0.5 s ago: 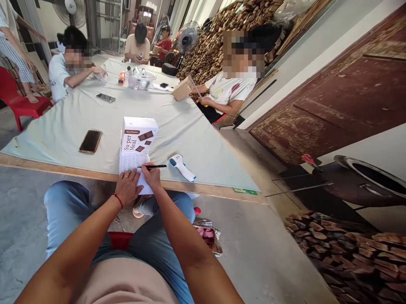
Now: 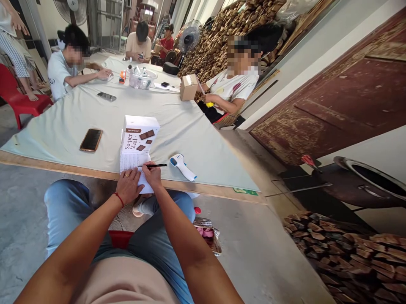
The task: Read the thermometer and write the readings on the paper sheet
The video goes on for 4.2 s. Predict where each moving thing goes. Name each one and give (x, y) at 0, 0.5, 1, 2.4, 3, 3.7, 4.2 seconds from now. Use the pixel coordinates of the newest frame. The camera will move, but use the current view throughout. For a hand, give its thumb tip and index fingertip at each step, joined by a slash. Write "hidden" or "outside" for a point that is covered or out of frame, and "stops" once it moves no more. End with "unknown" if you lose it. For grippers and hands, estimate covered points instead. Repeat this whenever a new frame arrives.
white and blue infrared thermometer: (183, 166) (183, 166) (183, 166) (183, 166) (183, 166) (160, 146) (150, 140)
left hand: (142, 185)/(141, 173) (142, 185)/(140, 173) (142, 185)/(140, 173) (142, 185)/(140, 172) (140, 180)/(139, 171) (126, 149)/(121, 139) (123, 159)/(122, 153)
right hand: (144, 165)/(144, 166) (144, 166)/(144, 166) (145, 165)/(145, 166) (146, 165)/(145, 166) (159, 158)/(154, 151) (155, 150)/(154, 151) (143, 146)/(144, 150)

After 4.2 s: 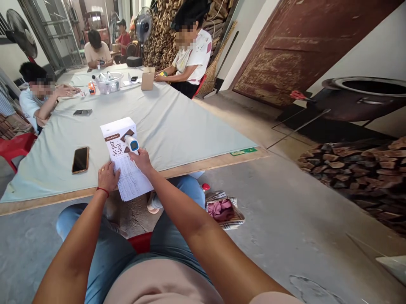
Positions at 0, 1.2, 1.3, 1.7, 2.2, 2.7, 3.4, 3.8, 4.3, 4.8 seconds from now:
white and blue infrared thermometer: (133, 145) (158, 156) (158, 156) (168, 150) (174, 156) stops
left hand: (118, 171)/(115, 165) (118, 171)/(116, 164) (118, 171)/(116, 164) (119, 172)/(117, 166) (131, 180)/(131, 174) stops
right hand: (129, 153)/(132, 156) (151, 161)/(153, 164) (153, 159)/(154, 161) (168, 156)/(171, 151) (150, 162)/(148, 163) (139, 167)/(139, 168) stops

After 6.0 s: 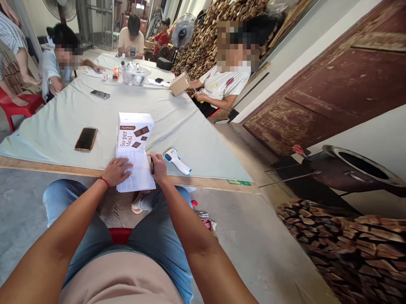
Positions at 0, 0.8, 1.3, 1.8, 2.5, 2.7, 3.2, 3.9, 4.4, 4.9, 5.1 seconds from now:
white and blue infrared thermometer: (177, 161) (148, 147) (151, 140) (139, 143) (135, 143) (135, 143) (136, 143) (167, 140) (185, 159) stops
black pen: (152, 165) (158, 159) (166, 151) (166, 151) (166, 151) (166, 151) (166, 151) (166, 151) (166, 151) (162, 151) (195, 148)
left hand: (130, 173)/(132, 167) (122, 153)/(113, 140) (126, 138)/(120, 130) (118, 137)/(116, 138) (117, 134)/(116, 139) (117, 134)/(116, 139) (117, 134)/(116, 139) (117, 135)/(116, 140) (116, 138)/(117, 144) (122, 147)/(119, 147) (122, 150)/(118, 147)
right hand: (151, 163)/(145, 156) (144, 154)/(141, 150) (144, 149)/(141, 148) (132, 151)/(131, 149) (128, 148)/(129, 148) (129, 148)/(128, 148) (129, 148)/(128, 148) (160, 146)/(157, 146) (165, 156)/(163, 150) (156, 158)/(154, 158) (156, 154)/(157, 155)

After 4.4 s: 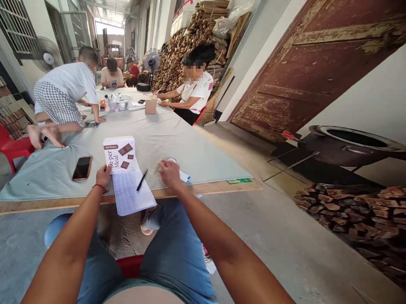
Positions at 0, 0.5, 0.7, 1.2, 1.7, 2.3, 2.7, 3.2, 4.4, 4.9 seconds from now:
black pen: (142, 180) (142, 176) (162, 173) (156, 180) (140, 185) stops
left hand: (111, 164)/(113, 169) (118, 171)/(116, 171) (119, 173)/(115, 171) (126, 183)/(112, 169) (130, 188)/(111, 170) stops
right hand: (160, 172)/(157, 166) (152, 175)/(151, 176) (151, 172)/(153, 173) (146, 180)/(146, 180) (139, 182)/(139, 183) stops

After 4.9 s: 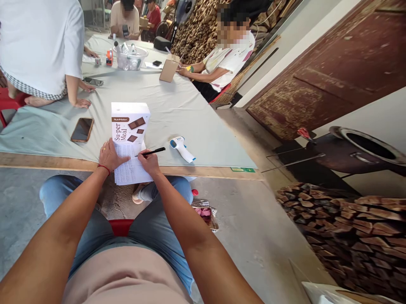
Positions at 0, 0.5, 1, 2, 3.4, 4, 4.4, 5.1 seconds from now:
white and blue infrared thermometer: (181, 149) (181, 149) (181, 149) (181, 149) (143, 132) (140, 132) (139, 132) (168, 155)
right hand: (138, 155)/(138, 156) (138, 155)/(138, 156) (138, 156)/(138, 156) (140, 155)/(139, 156) (136, 144)/(136, 143) unknown

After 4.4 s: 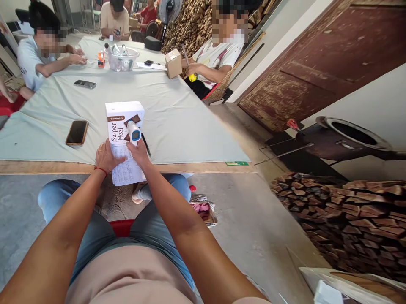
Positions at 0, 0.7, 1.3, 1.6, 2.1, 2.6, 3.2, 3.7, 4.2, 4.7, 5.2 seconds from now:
white and blue infrared thermometer: (134, 133) (164, 155) (172, 142) (174, 149) stops
black pen: (147, 145) (147, 145) (147, 145) (146, 142) (148, 156) (143, 157) stops
right hand: (127, 142)/(128, 140) (156, 161)/(158, 164) (168, 147)/(171, 142) (146, 151)/(147, 153) (136, 154)/(137, 156) (134, 158)/(134, 159) stops

